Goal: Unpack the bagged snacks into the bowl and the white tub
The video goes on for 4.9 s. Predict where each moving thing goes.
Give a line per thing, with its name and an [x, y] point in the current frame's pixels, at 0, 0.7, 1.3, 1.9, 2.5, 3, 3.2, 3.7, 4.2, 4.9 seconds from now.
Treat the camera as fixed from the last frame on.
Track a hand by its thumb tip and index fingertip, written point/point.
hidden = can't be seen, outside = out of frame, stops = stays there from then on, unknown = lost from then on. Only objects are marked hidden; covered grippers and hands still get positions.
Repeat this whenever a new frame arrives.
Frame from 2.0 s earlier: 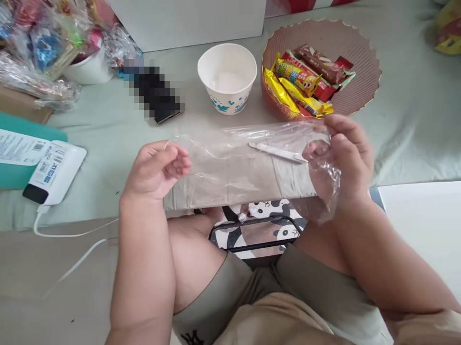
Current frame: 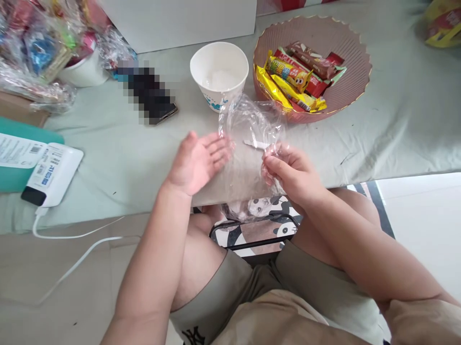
clear plastic wrap sheet: [251, 153] [255, 140] [249, 163] [251, 162] [245, 153] [246, 161] [248, 153] [254, 161] [250, 150] [231, 112]
left hand: [201, 127]/[222, 136] [231, 180]/[213, 141] [224, 160]/[231, 161] [228, 145]/[227, 157] [241, 161]/[236, 156] [235, 162]/[226, 153] [230, 165]/[219, 138] [260, 165]/[254, 150] [240, 151]/[234, 142] [179, 123]/[186, 138]
right hand: [259, 156]/[265, 162] [267, 182]/[288, 132] [268, 162]/[263, 148] [281, 144]/[280, 135] [258, 159]/[258, 156] [260, 159]/[266, 157] [264, 154]/[272, 136] [253, 163]/[249, 163] [253, 156]/[256, 156] [226, 92]/[224, 96]

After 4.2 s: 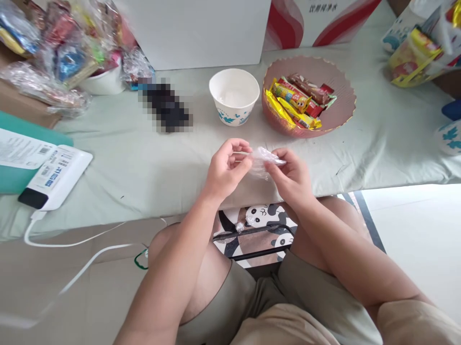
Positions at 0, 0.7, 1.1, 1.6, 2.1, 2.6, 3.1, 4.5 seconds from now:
clear plastic wrap sheet: [259, 159] [243, 122] [233, 98] stops
clear plastic wrap sheet: hidden [102, 25] [102, 25] [107, 41] [111, 55] [120, 67] [162, 68] [238, 137]
pink snack packets: hidden hidden hidden hidden hidden [112, 65] [155, 76] [237, 142]
white utility knife: [282, 164] [282, 164] [282, 164] [282, 164] [282, 164] [282, 164] [282, 164] [279, 151]
left hand: [254, 160]/[248, 151] [205, 133]/[208, 145] [206, 128]/[208, 143] [191, 131]/[194, 146] [202, 131]/[205, 149] [199, 130]/[200, 146] [184, 128]/[191, 139] [244, 159]/[236, 134]
right hand: [264, 164]/[266, 164] [238, 109]/[237, 112] [83, 25]/outside [85, 52]/[88, 39] [99, 71]/[101, 57] [116, 75]/[112, 61] [162, 81]/[155, 63] [282, 159]/[282, 163]

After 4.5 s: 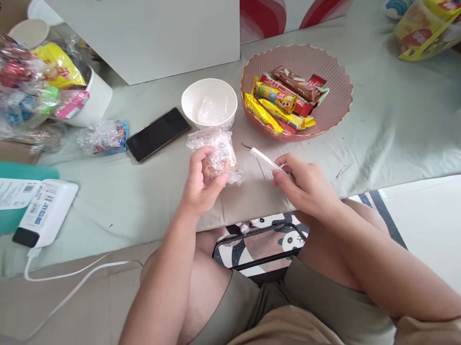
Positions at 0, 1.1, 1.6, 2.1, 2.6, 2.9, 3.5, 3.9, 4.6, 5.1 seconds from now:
clear plastic wrap sheet: [216, 156] [173, 146] [207, 169] [247, 189] [230, 157] [206, 160] [230, 158] [231, 158] [228, 172] [209, 182]
pink snack packets: [216, 161] [178, 151] [207, 173] [241, 197] [230, 170] [208, 161] [228, 164] [234, 162] [233, 162] [237, 171]
white utility knife: [268, 161] [239, 198] [257, 174] [260, 175] [265, 175] stops
left hand: [227, 178]/[214, 152] [175, 157]/[162, 146] [196, 176]/[186, 141] [236, 193]/[246, 177] [226, 180]/[218, 150] [194, 162]/[186, 143] [236, 181]/[220, 159] [231, 176]/[216, 155] [222, 177]/[214, 184] [188, 173]/[187, 188]
right hand: [271, 171]/[272, 174] [237, 207]/[246, 224] [259, 181]/[256, 166] [274, 156]/[273, 163] [244, 194]/[240, 188] [235, 224]/[232, 231] [250, 182]/[256, 189] [239, 208]/[234, 215] [244, 182]/[242, 156] [226, 202]/[230, 150]

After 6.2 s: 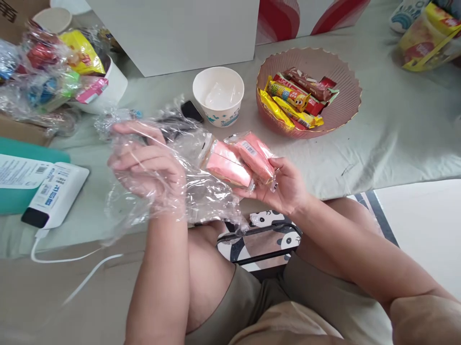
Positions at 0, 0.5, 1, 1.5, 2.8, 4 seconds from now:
clear plastic wrap sheet: [173, 172] [157, 170] [170, 181] [184, 194] [245, 206] [249, 185]
pink snack packets: [240, 161] [303, 110] [316, 82] stops
left hand: [120, 142]/[105, 137] [114, 152]/[113, 140] unknown
right hand: [265, 158]/[246, 155] [327, 123]/[306, 104] [319, 112]/[323, 69] [229, 168]/[232, 141] [269, 153]/[268, 154] [297, 136]/[304, 135]

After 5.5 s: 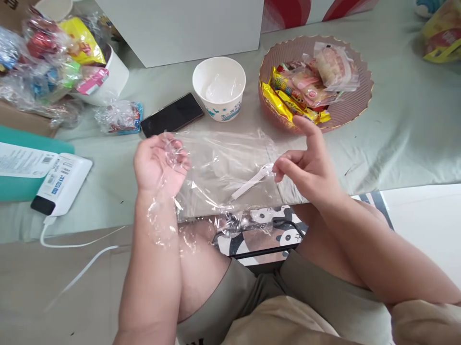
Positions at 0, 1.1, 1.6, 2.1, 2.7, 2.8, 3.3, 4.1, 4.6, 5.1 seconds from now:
clear plastic wrap sheet: [216, 187] [228, 163] [237, 169] [245, 174] [224, 213] [229, 213] [245, 215] [245, 201] [244, 198] [247, 172]
left hand: [168, 136]/[170, 140] [200, 165]/[182, 129] [196, 154]/[184, 138] [178, 142]/[178, 158] [235, 165]/[218, 175] [229, 160]/[212, 167] [232, 171]/[220, 172] [225, 182]/[220, 173] [202, 153]/[193, 156] [172, 128]/[198, 140]
right hand: [272, 162]/[290, 121] [273, 159]/[284, 128] [282, 158]/[284, 138] [310, 140]/[314, 149] [243, 205]/[239, 177] [235, 205]/[241, 202] [241, 205]/[256, 209] [243, 199]/[262, 200] [247, 194]/[264, 199] [250, 170]/[264, 182]

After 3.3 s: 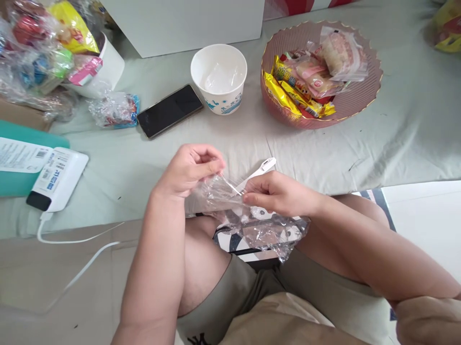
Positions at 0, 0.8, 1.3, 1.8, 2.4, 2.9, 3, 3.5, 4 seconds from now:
clear plastic wrap sheet: [245, 211] [244, 197] [243, 194] [247, 166] [231, 155] [243, 181] [242, 167] [245, 159] [242, 165]
left hand: [231, 165]/[219, 166] [224, 176]/[219, 168] [199, 147]/[190, 149] [167, 119]/[195, 133] [228, 167]/[227, 159] [223, 158]/[222, 165] [230, 166]/[216, 154] [229, 157]/[227, 150] [235, 165]/[222, 138]
right hand: [240, 201]/[256, 205] [242, 194]/[263, 195] [247, 189]/[265, 195] [250, 164]/[264, 177] [258, 168]/[250, 148] [261, 160]/[267, 161] [254, 165]/[264, 142] [262, 154]/[260, 149] [256, 173]/[257, 157]

